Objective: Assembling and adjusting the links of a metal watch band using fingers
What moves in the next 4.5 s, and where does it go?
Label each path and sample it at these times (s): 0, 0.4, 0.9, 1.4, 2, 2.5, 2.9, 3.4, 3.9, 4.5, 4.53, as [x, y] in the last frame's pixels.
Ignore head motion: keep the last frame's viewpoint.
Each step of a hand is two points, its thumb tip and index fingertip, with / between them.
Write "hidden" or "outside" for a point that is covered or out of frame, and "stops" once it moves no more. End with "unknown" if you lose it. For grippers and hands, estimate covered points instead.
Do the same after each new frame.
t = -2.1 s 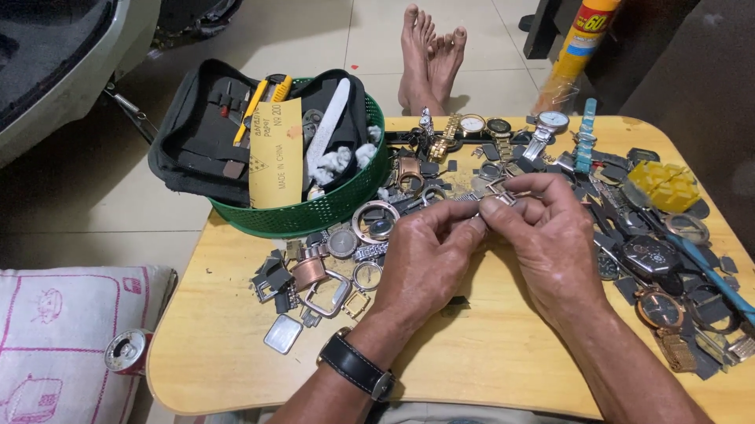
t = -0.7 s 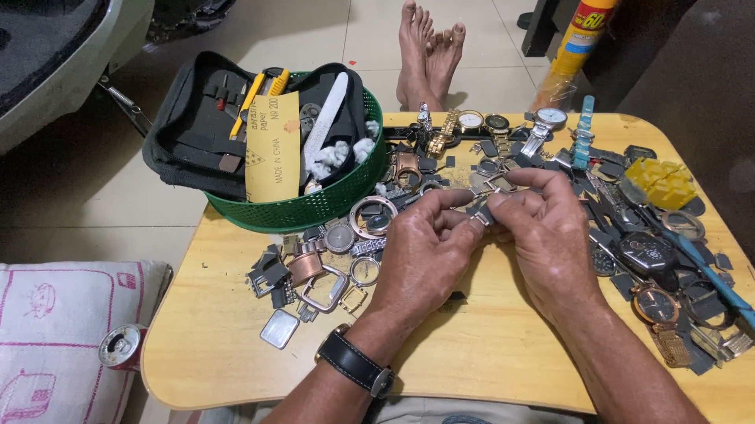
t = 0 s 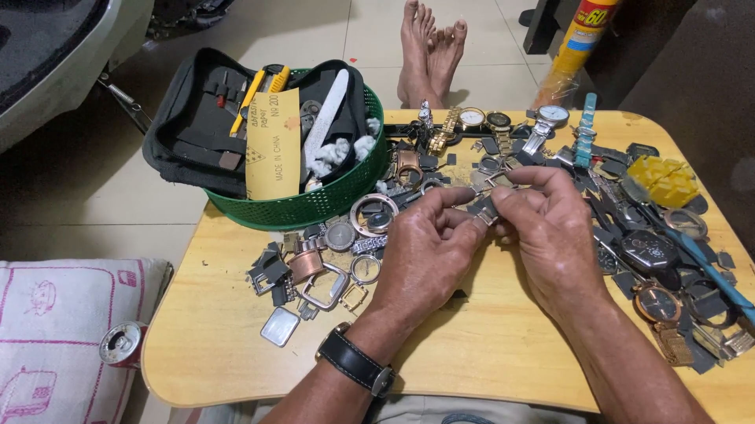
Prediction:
silver metal link watch band: [485, 213] [481, 211] [475, 211] [474, 206] [469, 207] [466, 210] [467, 212] [471, 216] [477, 217] [482, 218] [484, 219]
left hand: [475, 227]/[469, 195] [474, 226]/[471, 197] [470, 221]/[465, 192] [462, 216]/[455, 187] [464, 218]/[457, 187] [462, 217]/[455, 183] [456, 220]/[449, 184] [460, 221]/[451, 181] [461, 218]/[449, 183] [462, 219]/[444, 177] [462, 220]/[445, 177]
right hand: [499, 194]/[514, 174] [496, 193]/[513, 174] [479, 203]/[500, 167] [479, 196]/[487, 170] [476, 196]/[492, 189] [468, 204]/[478, 184] [472, 206]/[491, 187] [475, 198]/[492, 185] [485, 191]/[498, 184] [482, 196]/[505, 178] [482, 196]/[505, 178]

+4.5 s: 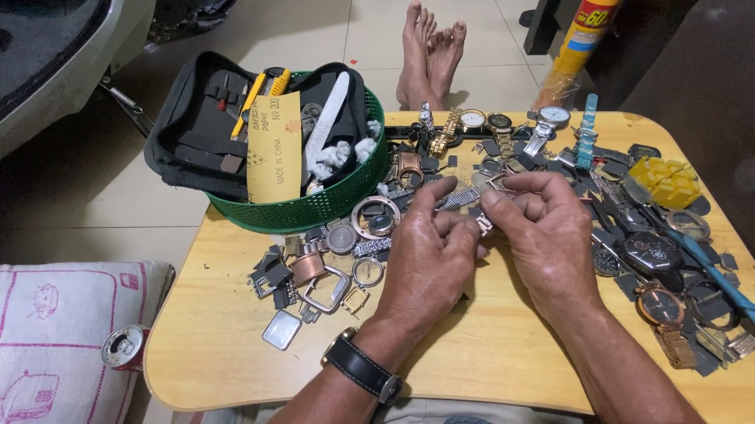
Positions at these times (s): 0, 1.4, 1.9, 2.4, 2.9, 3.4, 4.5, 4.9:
silver metal link watch band: [484, 221] [483, 223] [475, 220] [477, 211] [478, 218] [485, 205] [490, 220] [487, 225]
left hand: [461, 222]/[444, 179] [458, 231]/[446, 182] [453, 223]/[443, 182] [470, 221]/[474, 202] [473, 235]/[462, 194] [468, 225]/[456, 189] [468, 238]/[456, 189] [467, 243]/[459, 192]
right hand: [481, 198]/[504, 180] [492, 195]/[508, 180] [479, 200]/[494, 183] [485, 198]/[506, 177] [490, 199]/[512, 174] [481, 201]/[501, 179] [504, 187]/[519, 178] [495, 193]/[512, 180]

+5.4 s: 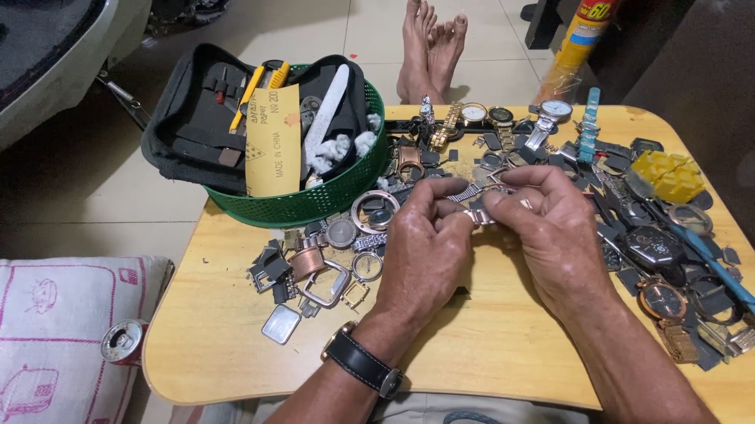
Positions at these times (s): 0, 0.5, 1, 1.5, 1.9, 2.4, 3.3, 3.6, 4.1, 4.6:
silver metal link watch band: [483, 216] [476, 215] [479, 202] [483, 200] [484, 199] [478, 192] [477, 199] [487, 216] stops
left hand: [458, 224]/[461, 185] [448, 208]/[432, 171] [468, 200]/[442, 174] [481, 210]/[493, 212] [476, 206]/[485, 224] [470, 201]/[486, 195] [471, 210]/[466, 180] [479, 228]/[471, 170] [480, 233]/[480, 200] [489, 224]/[493, 200]
right hand: [489, 194]/[509, 175] [488, 200]/[491, 186] [494, 191]/[500, 172] [493, 189]/[499, 185] [493, 189]/[496, 191] [475, 198]/[481, 215] [476, 203]/[490, 210] [481, 198]/[506, 181] [484, 196]/[515, 173] [491, 194]/[499, 184]

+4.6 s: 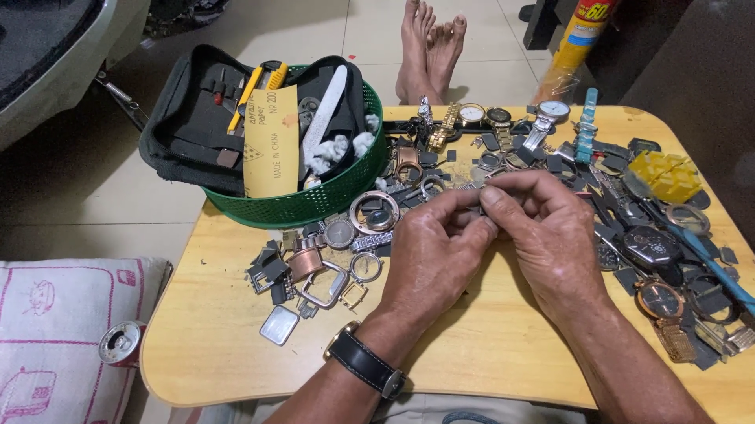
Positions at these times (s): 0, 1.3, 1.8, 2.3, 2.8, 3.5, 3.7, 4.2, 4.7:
silver metal link watch band: [486, 214] [499, 209] [491, 211] [480, 201] [492, 206] [482, 193] [487, 195] [480, 188] [482, 197]
left hand: [487, 224]/[491, 200] [504, 233]/[484, 197] [478, 224]/[486, 226] [473, 210]/[484, 216] [481, 216]/[488, 222] [474, 207]/[482, 217] [474, 207]/[486, 217] [470, 200]/[483, 209] [472, 210]/[484, 218]
right hand: [489, 194]/[497, 184] [511, 177]/[517, 170] [502, 185]/[510, 179] [488, 185]/[502, 171] [496, 179]/[509, 173] [491, 179]/[505, 158] [502, 171]/[513, 162] [485, 178]/[505, 155] [482, 169]/[502, 166]

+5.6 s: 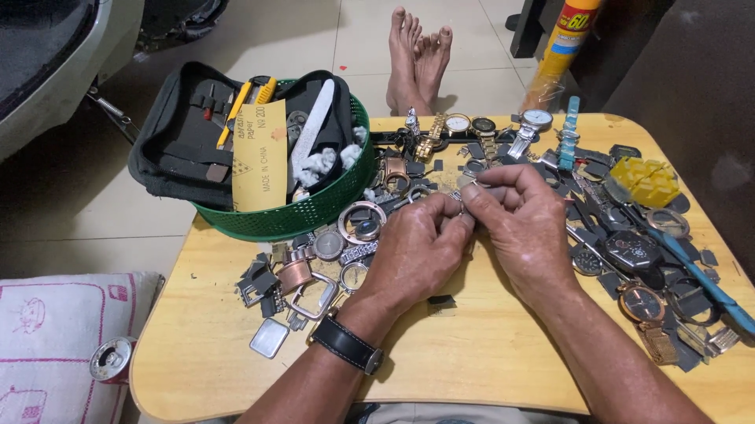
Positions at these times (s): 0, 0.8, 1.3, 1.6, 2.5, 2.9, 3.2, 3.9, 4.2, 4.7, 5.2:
silver metal link watch band: [462, 204] [459, 207] [461, 206] [461, 205] [473, 213] [471, 210] [475, 212] [477, 212] [475, 213] [471, 211] [467, 210]
right hand: [460, 187]/[480, 175] [456, 192]/[477, 178] [466, 195]/[477, 178] [464, 192]/[477, 181] [475, 179]/[490, 179] [478, 179]/[489, 175] [482, 179]/[496, 174] [487, 176]/[502, 172] [479, 178]/[498, 171] [482, 183]/[497, 173] [470, 193]/[486, 176]

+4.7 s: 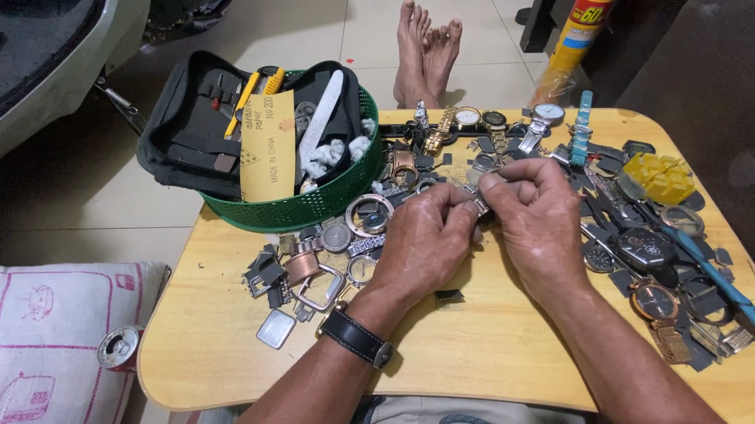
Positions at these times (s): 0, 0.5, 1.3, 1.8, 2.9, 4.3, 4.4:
right hand: [492, 176]/[508, 167] [480, 186]/[496, 170] [481, 174]/[499, 166] [477, 181]/[498, 170] [487, 177]/[503, 170] [477, 179]/[499, 175] [478, 180]/[494, 176]

